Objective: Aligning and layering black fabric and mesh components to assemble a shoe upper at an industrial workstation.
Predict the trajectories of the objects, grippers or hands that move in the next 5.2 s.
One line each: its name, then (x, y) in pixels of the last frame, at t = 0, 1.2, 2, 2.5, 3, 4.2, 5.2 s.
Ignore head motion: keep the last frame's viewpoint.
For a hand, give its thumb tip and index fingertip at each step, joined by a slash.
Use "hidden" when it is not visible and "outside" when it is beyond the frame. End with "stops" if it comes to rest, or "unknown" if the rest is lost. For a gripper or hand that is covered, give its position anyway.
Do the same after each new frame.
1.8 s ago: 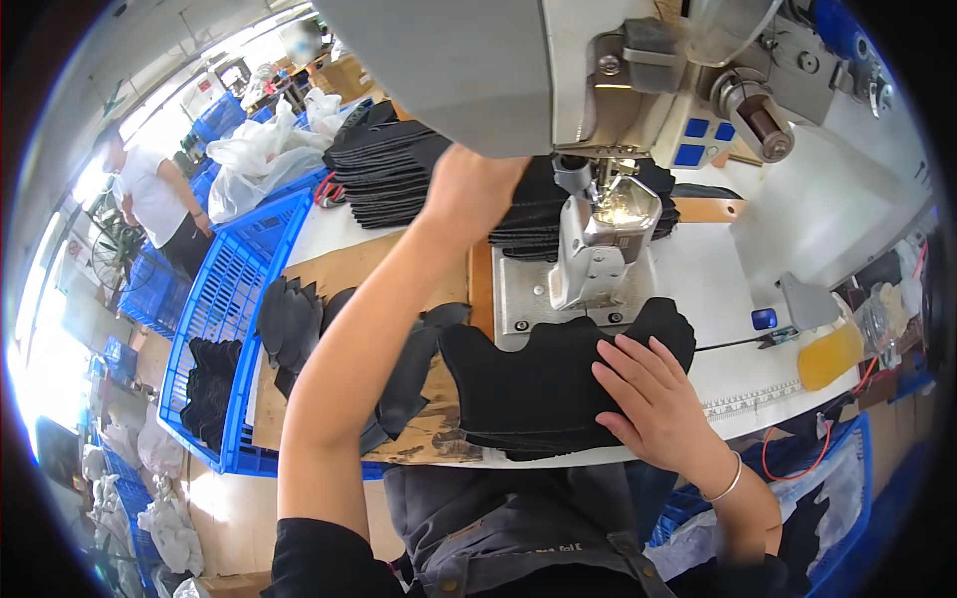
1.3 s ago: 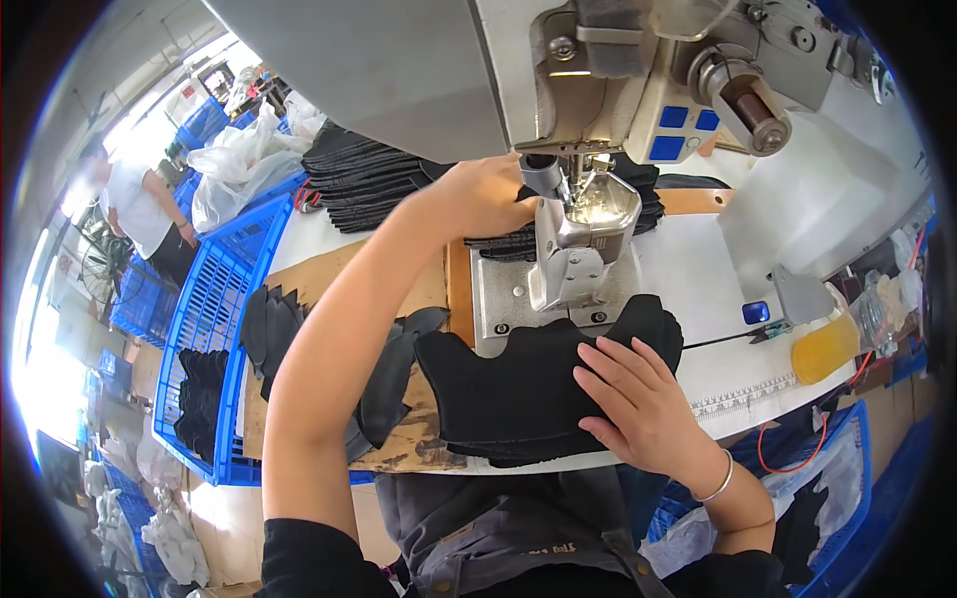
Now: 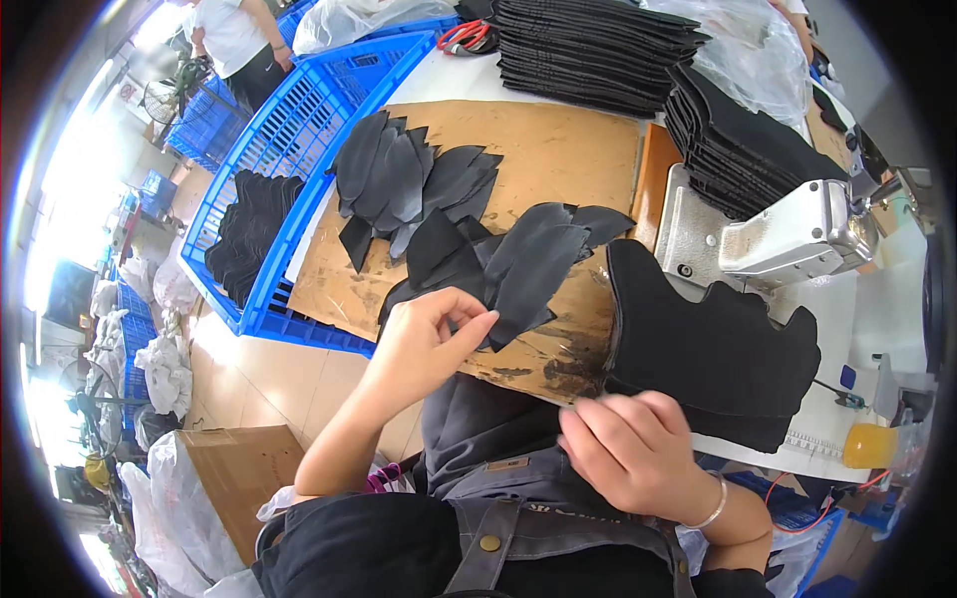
leaf-shaped black fabric piece: hidden (644, 236) (568, 233) (620, 146) (654, 164) (777, 388) (721, 385)
leaf-shaped black fabric piece: hidden hidden hidden (547, 202) (570, 191) (544, 164) (555, 160)
left hand: (489, 325)/(480, 328) (491, 307)/(478, 310) (477, 369)/(474, 347) (560, 384)/(549, 356) (487, 230)/(474, 172) (577, 139)/(553, 120) (700, 393)/(673, 356)
right hand: (584, 438)/(574, 419) (703, 221)/(712, 231) (609, 189)/(618, 216) (661, 98)/(648, 120) (708, 120)/(706, 152) (848, 415)/(832, 419) (769, 409)/(775, 417)

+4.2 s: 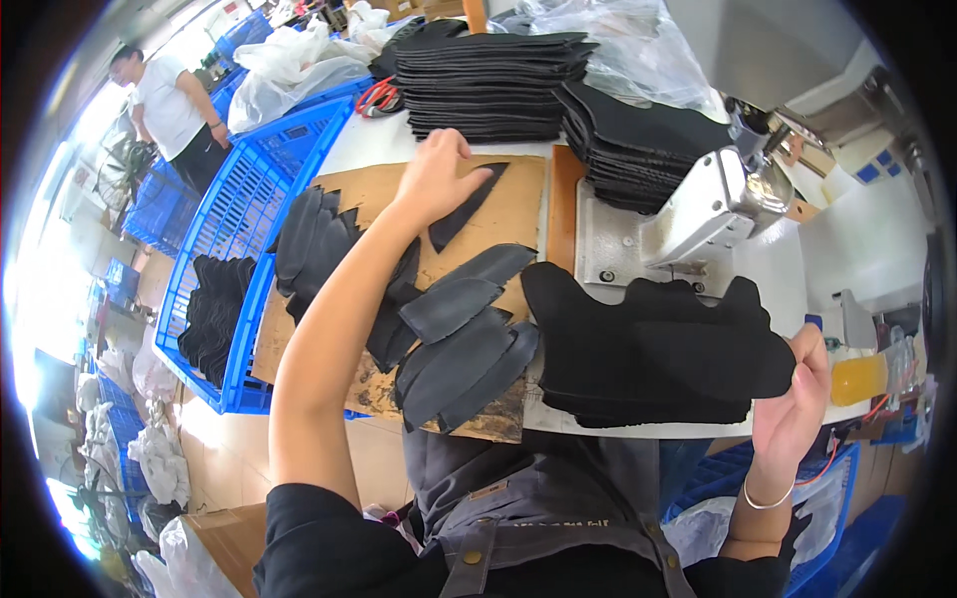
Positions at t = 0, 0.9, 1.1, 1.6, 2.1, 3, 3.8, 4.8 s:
leaf-shaped black fabric piece: (718, 359) (665, 371) (669, 369) (667, 369) (670, 370) (672, 370) (645, 371) (683, 378)
left hand: (489, 176)/(465, 164) (643, 384)/(607, 356) (640, 383)/(604, 356) (634, 387)/(597, 357) (639, 388)/(594, 357) (642, 387)/(600, 360) (610, 370)/(578, 357) (652, 442)/(679, 357)
right hand: (801, 362)/(789, 371) (725, 379)/(734, 386) (725, 380)/(735, 384) (728, 381)/(737, 386) (729, 383)/(738, 385) (729, 386)/(745, 384) (675, 416)/(669, 388) (731, 365)/(731, 347)

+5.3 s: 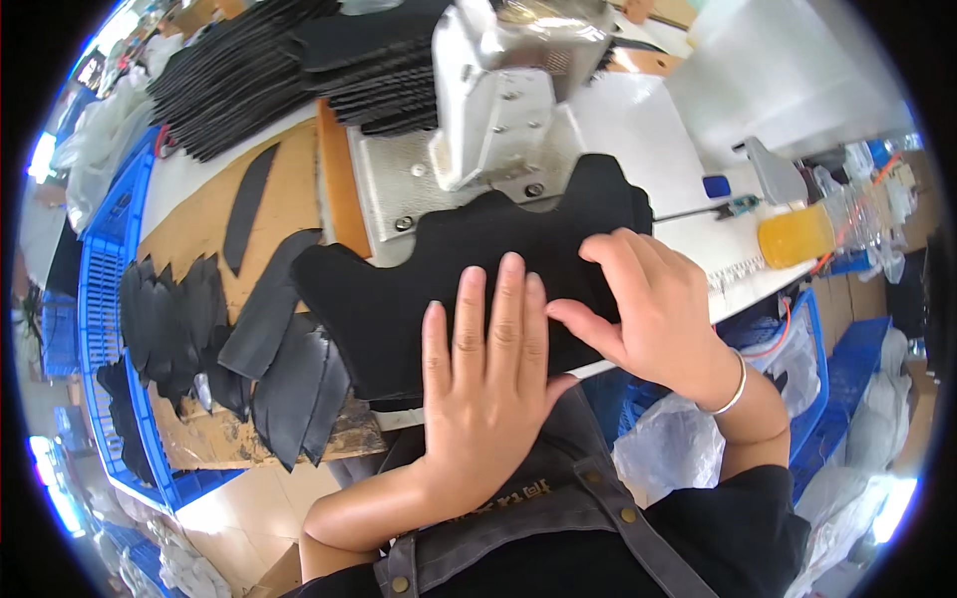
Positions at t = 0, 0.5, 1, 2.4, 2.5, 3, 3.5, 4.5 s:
black mesh shoe upper panel: (486, 269) (499, 273) (316, 294) (372, 23) stops
leaf-shaped black fabric piece: (553, 306) (545, 314) (366, 366) hidden hidden hidden hidden hidden
leaf-shaped black fabric piece: (248, 206) (248, 206) (248, 206) (225, 181) (292, 156) (507, 301) (524, 296) (531, 308)
left hand: (555, 383)/(527, 283) (529, 387)/(453, 308) (270, 382)/(255, 303) (217, 189)/(193, 204) (259, 233)/(252, 187) (369, 391)/(490, 290) (490, 332)/(434, 320) (488, 348)/(434, 326)
right hand: (563, 299)/(594, 261) (609, 264)/(637, 221) (594, 363)/(599, 207) (615, 321)/(597, 306) (639, 320)/(595, 266) (551, 341)/(571, 309) (548, 325)/(529, 257) (547, 335)/(522, 266)

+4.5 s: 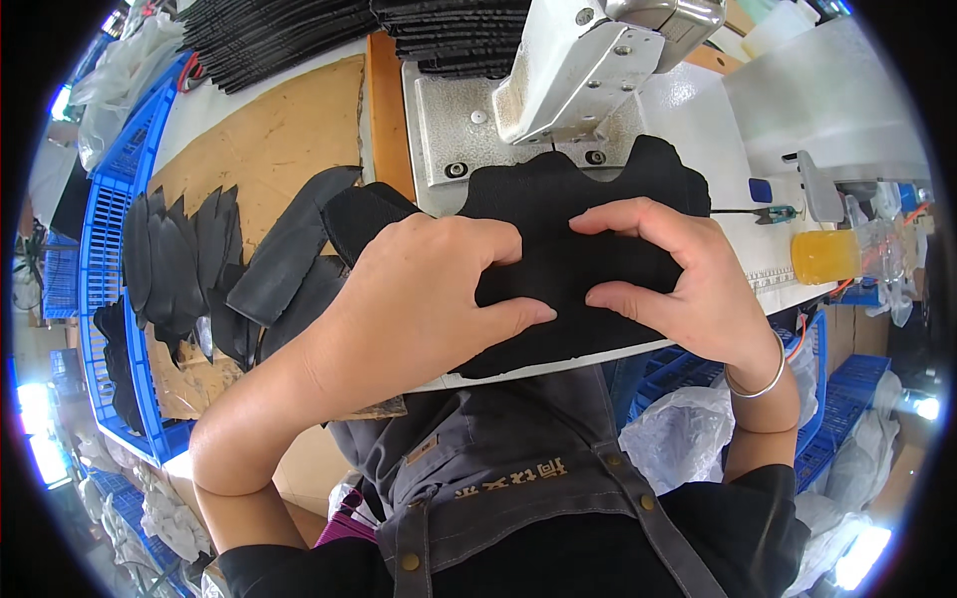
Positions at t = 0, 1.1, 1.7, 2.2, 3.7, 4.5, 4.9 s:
black mesh shoe upper panel: (546, 239) (546, 239) (524, 239) (530, 246) (558, 241) (545, 242) (536, 243)
leaf-shaped black fabric piece: (576, 277) (545, 275) (583, 273) (580, 288) (626, 282) stops
left hand: (535, 311)/(479, 280) (481, 306)/(429, 298) (563, 379)/(551, 269) (556, 383)/(587, 291) (617, 358)/(658, 243) unknown

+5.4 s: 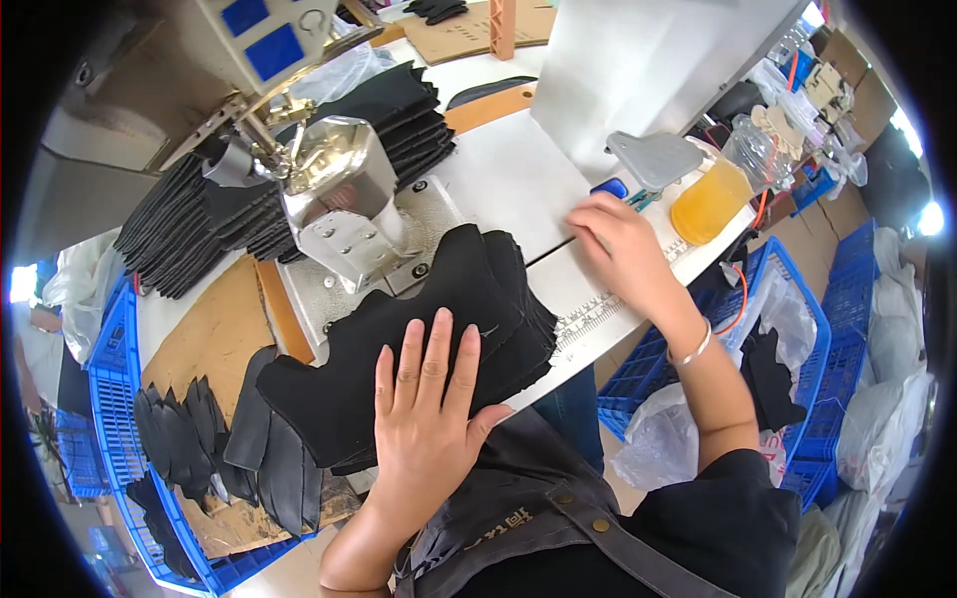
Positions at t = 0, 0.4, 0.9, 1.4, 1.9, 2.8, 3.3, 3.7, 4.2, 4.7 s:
black mesh shoe upper panel: (411, 344) (408, 357) (412, 392) (412, 404) (416, 395) (434, 380) (433, 378) (431, 374) (434, 374) (440, 366)
stack of black mesh shoe upper panels: (441, 359) (441, 359) (425, 397) (427, 402) (424, 397) (414, 397) stops
leaf-shaped black fabric piece: (481, 356) (478, 361) (486, 419) (489, 432) (482, 416) (467, 414) stops
left hand: (503, 407)/(469, 333) (512, 409)/(470, 338) (493, 452)/(481, 396) (490, 455)/(484, 415) (490, 447)/(484, 425) (497, 439)/(486, 421) (499, 441)/(489, 420) (497, 439)/(487, 419) (496, 439)/(490, 419) (500, 447)/(494, 395)
right hand: (581, 233)/(573, 219) (468, 211)/(439, 200) (528, 281)/(530, 276) (518, 255)/(512, 250) (536, 432)/(520, 407) (547, 400)/(550, 388) (524, 416)/(527, 410) (535, 406)/(542, 400) (530, 407)/(528, 405) (583, 358)/(591, 363)

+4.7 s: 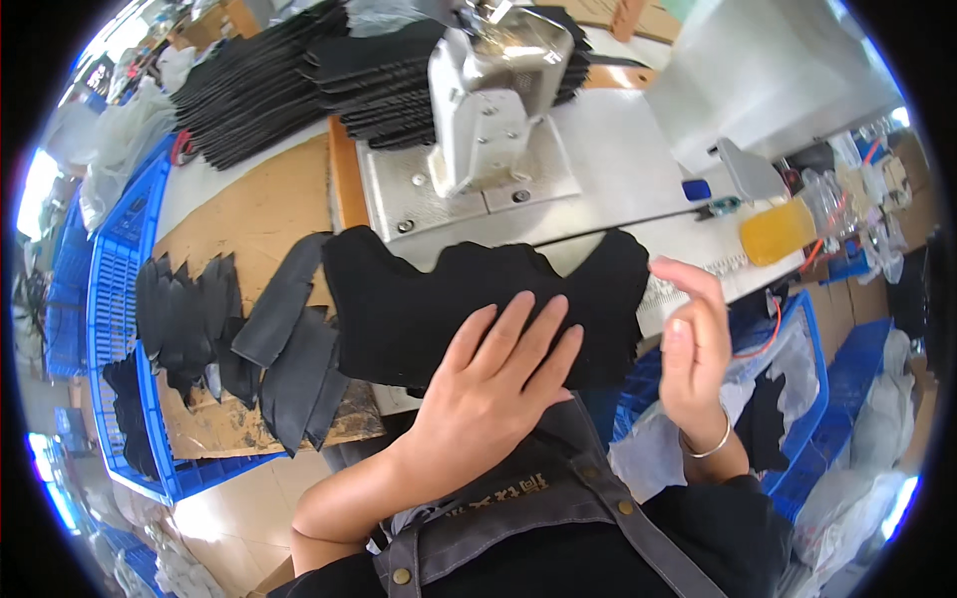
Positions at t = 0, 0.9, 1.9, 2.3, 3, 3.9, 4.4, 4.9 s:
black mesh shoe upper panel: (486, 306) (384, 46) stops
leaf-shaped black fabric piece: (298, 266) (298, 266) (298, 266) (298, 276) (297, 283) (331, 213) (518, 266) (499, 423)
leaf-shaped black fabric piece: (268, 324) (268, 324) (278, 325) (276, 330) (265, 326) (217, 362) (287, 347) (287, 347)
left hand: (555, 395)/(570, 338) (184, 27)/(179, 23) (261, 356)/(245, 334) (257, 345)/(248, 329) (237, 342)/(236, 304) (176, 410)/(181, 398) (374, 418)/(325, 404) (450, 427)/(462, 395)
right hand: (665, 324)/(666, 332) (655, 320)/(672, 295) (578, 347)/(563, 305) (313, 261)/(274, 244) (288, 268)/(291, 266) (327, 205)/(328, 207) (526, 237)/(470, 217) (545, 376)/(515, 346)

